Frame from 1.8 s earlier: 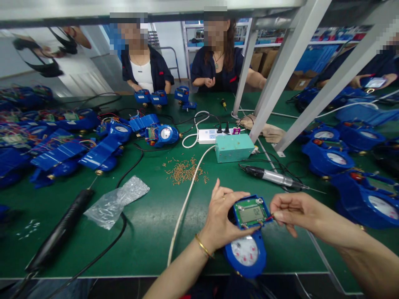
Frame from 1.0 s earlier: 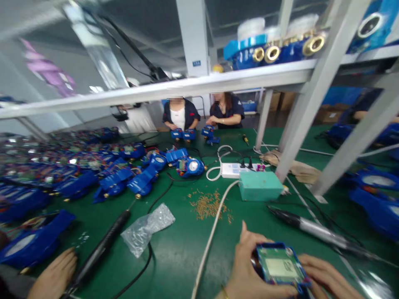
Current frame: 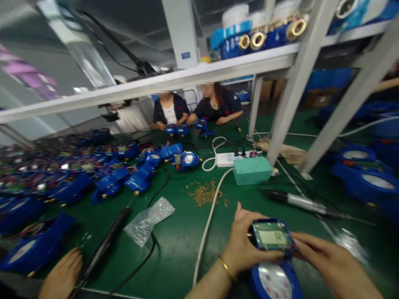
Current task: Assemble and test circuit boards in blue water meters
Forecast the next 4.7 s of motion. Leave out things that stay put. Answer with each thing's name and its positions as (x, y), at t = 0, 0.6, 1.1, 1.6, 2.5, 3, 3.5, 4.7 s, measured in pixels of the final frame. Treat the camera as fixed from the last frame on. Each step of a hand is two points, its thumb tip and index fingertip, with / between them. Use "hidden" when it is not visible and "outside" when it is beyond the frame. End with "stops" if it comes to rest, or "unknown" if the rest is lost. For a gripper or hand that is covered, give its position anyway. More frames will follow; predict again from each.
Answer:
LCD circuit board in blue tray: (272, 237) (272, 235) (276, 235) (274, 234) (283, 237) (278, 235) (276, 235) (270, 240)
left hand: (278, 263)/(264, 224) (288, 256)/(273, 221) (291, 255)/(277, 221) (289, 254)/(275, 220) (294, 260)/(282, 221) (288, 252)/(277, 222) (285, 248)/(275, 222) (269, 240)/(268, 223)
right hand: (290, 243)/(285, 245) (296, 234)/(292, 227) (300, 233)/(298, 236) (295, 234)/(290, 224) (299, 248)/(285, 220) (298, 249)/(290, 222) (279, 249)/(278, 250) (292, 257)/(285, 243)

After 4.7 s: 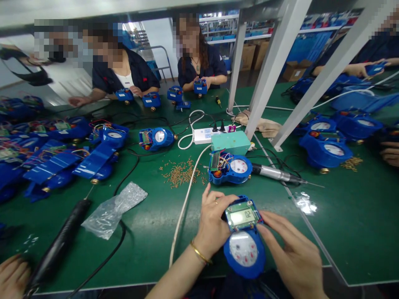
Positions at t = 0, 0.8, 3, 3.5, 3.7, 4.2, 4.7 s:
LCD circuit board in blue tray: (242, 216) (236, 219) (254, 219) (253, 215) (250, 213) (248, 213) (248, 211)
left hand: (241, 215)/(241, 201) (231, 214)/(235, 201) (258, 236)/(242, 202) (255, 234)/(235, 202) (257, 234)/(236, 202) (254, 240)/(236, 199) (254, 238)/(237, 198)
right hand: (261, 228)/(255, 217) (252, 225)/(249, 216) unknown

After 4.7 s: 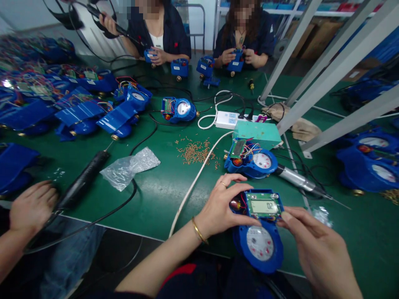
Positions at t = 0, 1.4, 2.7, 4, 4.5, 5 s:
left hand: (264, 232)/(255, 190) (247, 210)/(259, 193) (239, 207)/(259, 189) (244, 234)/(253, 184) (260, 229)/(253, 191) (245, 211)/(248, 208)

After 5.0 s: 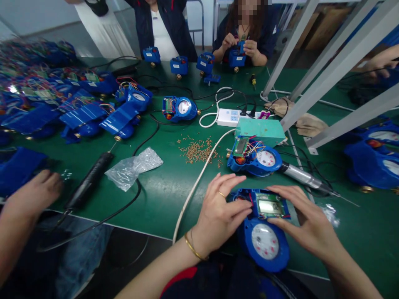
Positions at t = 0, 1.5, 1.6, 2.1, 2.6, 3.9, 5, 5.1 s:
LCD circuit board in blue tray: (271, 206) (274, 208) (274, 208) (276, 209) (278, 208) (271, 210) (271, 206) (270, 206)
left hand: (250, 210)/(252, 207) (269, 259)/(254, 211) (271, 262)/(252, 209) (283, 253)/(264, 212) (264, 222)/(259, 213) (265, 231)/(255, 210) (256, 223)/(248, 201) (262, 228)/(250, 213)
right hand: (268, 216)/(268, 192) (270, 216)/(271, 194) (271, 216)/(272, 194) (272, 216)/(273, 195) (273, 216)/(276, 195) (267, 218)/(271, 196) (265, 212)/(268, 191) (264, 212)/(267, 191)

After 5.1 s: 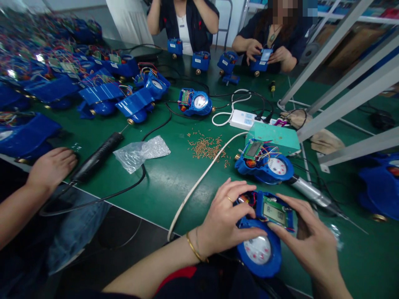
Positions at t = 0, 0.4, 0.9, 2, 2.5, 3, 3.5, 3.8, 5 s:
blue water meter with white dial: (257, 243) (257, 243) (257, 243) (256, 240) (253, 240) (251, 238) (249, 238) (249, 239) (253, 247)
left hand: (266, 233)/(254, 216) (257, 218)/(260, 219) (265, 223)/(261, 223) (262, 222)/(274, 198) (256, 209)/(264, 198) (248, 215)/(255, 189) (253, 209)/(254, 209) (258, 200)/(265, 194) (288, 254)/(263, 216)

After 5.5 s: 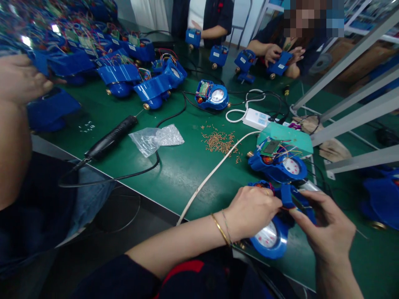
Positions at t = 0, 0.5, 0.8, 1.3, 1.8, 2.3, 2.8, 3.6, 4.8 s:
LCD circuit board in blue tray: hidden (297, 204) (297, 209) (294, 210) (293, 210) (291, 210) (288, 207) (289, 208) (290, 203)
blue water meter with white dial: (267, 233) (269, 232) (267, 230) (266, 228) (266, 230) (266, 232) (268, 232) (271, 228) (274, 226)
left hand: (279, 209)/(274, 211) (283, 210)/(277, 213) (280, 203)/(272, 206) (276, 204)/(280, 194) (276, 204)/(284, 195) (273, 205)/(280, 188) (267, 200)/(281, 191) (267, 213)/(291, 189) (281, 216)/(292, 192)

